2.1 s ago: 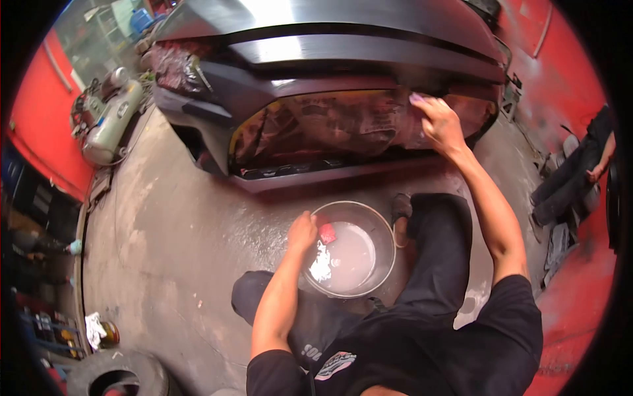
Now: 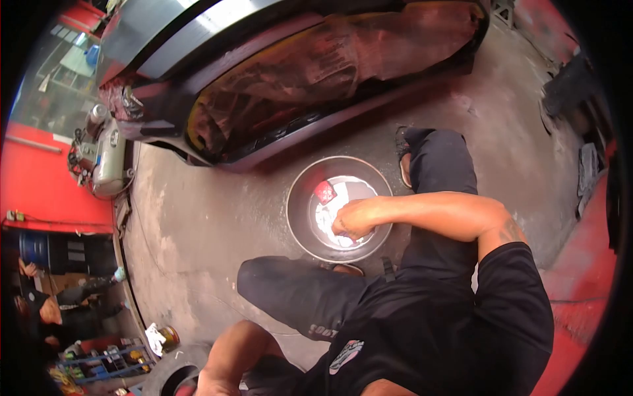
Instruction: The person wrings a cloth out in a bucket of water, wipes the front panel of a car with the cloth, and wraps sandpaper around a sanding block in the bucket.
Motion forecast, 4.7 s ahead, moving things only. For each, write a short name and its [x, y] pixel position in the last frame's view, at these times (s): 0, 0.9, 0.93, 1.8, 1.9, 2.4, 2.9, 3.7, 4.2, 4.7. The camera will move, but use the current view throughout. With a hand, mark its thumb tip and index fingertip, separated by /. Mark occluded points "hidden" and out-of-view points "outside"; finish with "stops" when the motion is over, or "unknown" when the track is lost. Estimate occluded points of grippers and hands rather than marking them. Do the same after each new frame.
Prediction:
purple cloth: hidden [305, 181] [301, 179] [282, 140] [269, 144] [273, 141] [266, 140] [314, 125] [328, 121] [241, 161]
right hand: [354, 235]/[346, 234] [318, 174]/[306, 157] [319, 174]/[308, 155] [350, 176]/[343, 164] [349, 176]/[343, 164] [351, 178]/[347, 167] stops

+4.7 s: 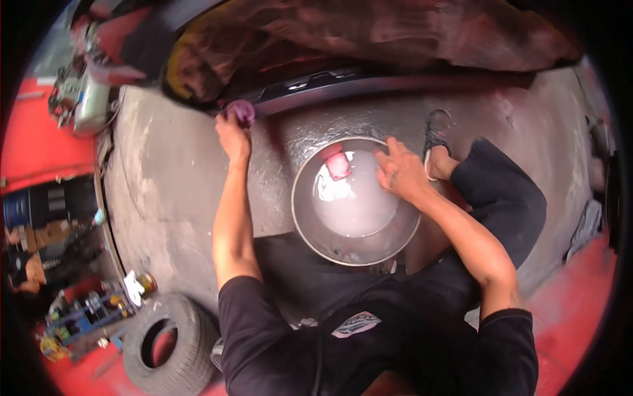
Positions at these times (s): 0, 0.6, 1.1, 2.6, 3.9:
purple cloth: [241, 113] [390, 107] [433, 81] [520, 81] [250, 126]
left hand: [243, 124]/[237, 105] [381, 116]/[383, 95] [322, 140]/[319, 135] [326, 136]/[324, 145] [257, 123]/[249, 121]
right hand: [383, 168]/[380, 152] [397, 117]/[402, 100] [403, 79]/[410, 66] [514, 78]/[523, 78] [365, 149]/[361, 120]

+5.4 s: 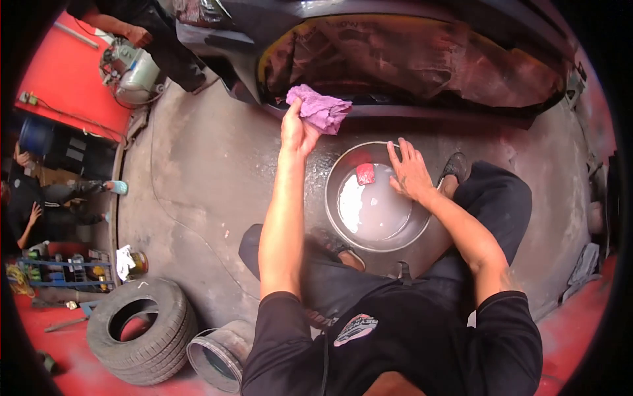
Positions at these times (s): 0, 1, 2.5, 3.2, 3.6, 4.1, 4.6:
purple cloth: [320, 109] [421, 235] [384, 231] [391, 215] [399, 202] [394, 188] hidden
left hand: [298, 98]/[317, 92] [414, 196]/[409, 174] [401, 213]/[399, 192] [395, 224]/[394, 210] [396, 221]/[395, 208] [395, 218]/[395, 206] [390, 218]/[388, 207]
right hand: [394, 178]/[392, 143] [488, 127]/[484, 108] [466, 138]/[463, 127] [455, 136]/[455, 131] [466, 135]/[462, 131] [470, 135]/[466, 134] [472, 132]/[471, 133]

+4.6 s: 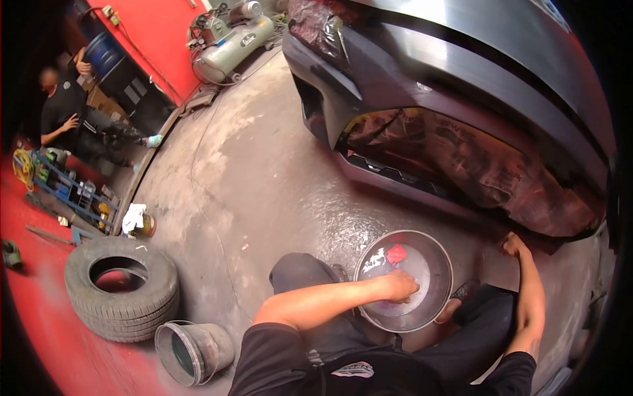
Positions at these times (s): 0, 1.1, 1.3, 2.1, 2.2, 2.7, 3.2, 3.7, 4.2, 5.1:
round metal bucket: [404, 281] [404, 281] [404, 281] [387, 265] [380, 258] [357, 234] stops
left hand: [406, 303]/[408, 292] [405, 286]/[402, 275] [396, 258]/[393, 244] [354, 239]/[355, 223] [346, 231]/[343, 215] [350, 220]/[352, 214] outside [384, 392]/[390, 383] [361, 358]/[357, 356] [342, 340]/[336, 344]
right hand: [503, 246]/[502, 246] [477, 259]/[483, 251] [454, 280]/[465, 264] [422, 285]/[423, 276] [416, 276]/[418, 268] [395, 238]/[400, 238] [475, 274]/[477, 251] [502, 299]/[497, 304] [424, 350]/[422, 350] [415, 325]/[413, 328]

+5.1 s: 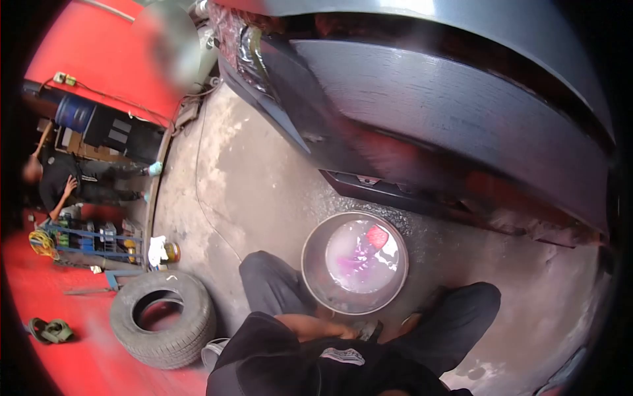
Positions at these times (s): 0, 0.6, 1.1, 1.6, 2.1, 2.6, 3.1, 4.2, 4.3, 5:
purple cloth: [354, 261] [354, 261] [354, 261] [354, 261] [354, 261] [354, 261] [359, 258] [363, 247] [366, 254] [357, 256]
left hand: [357, 348]/[353, 349] [354, 317]/[356, 315] [345, 326]/[352, 319] [353, 330]/[361, 328] [362, 325]/[366, 322] [336, 325]/[345, 315] [341, 322]/[350, 319] [367, 322]/[370, 320] [363, 322]/[364, 318] [350, 258]/[351, 259]
right hand: [428, 328]/[427, 328] [415, 339]/[416, 335] [395, 292]/[400, 275] [346, 258]/[349, 256] [377, 274]/[378, 272] [375, 262]/[376, 259] [373, 255]/[368, 248] [373, 250]/[370, 244] [371, 246]/[368, 237] [372, 254]/[368, 246]

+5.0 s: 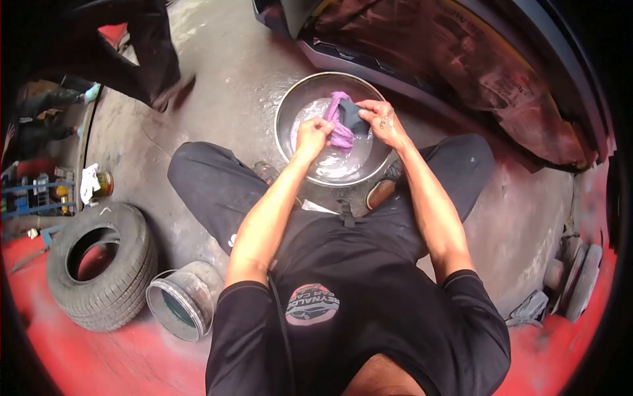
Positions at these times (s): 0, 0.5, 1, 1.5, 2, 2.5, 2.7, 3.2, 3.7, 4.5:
purple cloth: [337, 123] [333, 140] [329, 157] stops
grey and yellow sandpaper piece: [352, 117] [366, 113] [347, 118] [347, 113] [351, 118] [338, 130] [340, 126] [331, 128] [331, 115] [340, 116]
grey and yellow sandpaper piece: hidden hidden hidden hidden hidden [326, 102] [316, 103] [321, 105] [320, 101] [317, 117]
left hand: [331, 125]/[329, 127] [319, 132]/[316, 136] [324, 130]/[319, 121] [332, 158]/[330, 155] [329, 135]/[327, 131] [326, 106]/[314, 91] [321, 110]/[301, 92] [323, 111]/[313, 95] [317, 106]/[319, 108] [300, 102]/[306, 106]
right hand: [360, 114]/[353, 108] [373, 105]/[366, 97] [369, 129]/[366, 128] [367, 129]/[364, 123] [369, 133]/[367, 127] [336, 126]/[333, 108] [340, 111]/[336, 106] [336, 113]/[333, 101] [328, 117]/[328, 107] [346, 103]/[344, 106]

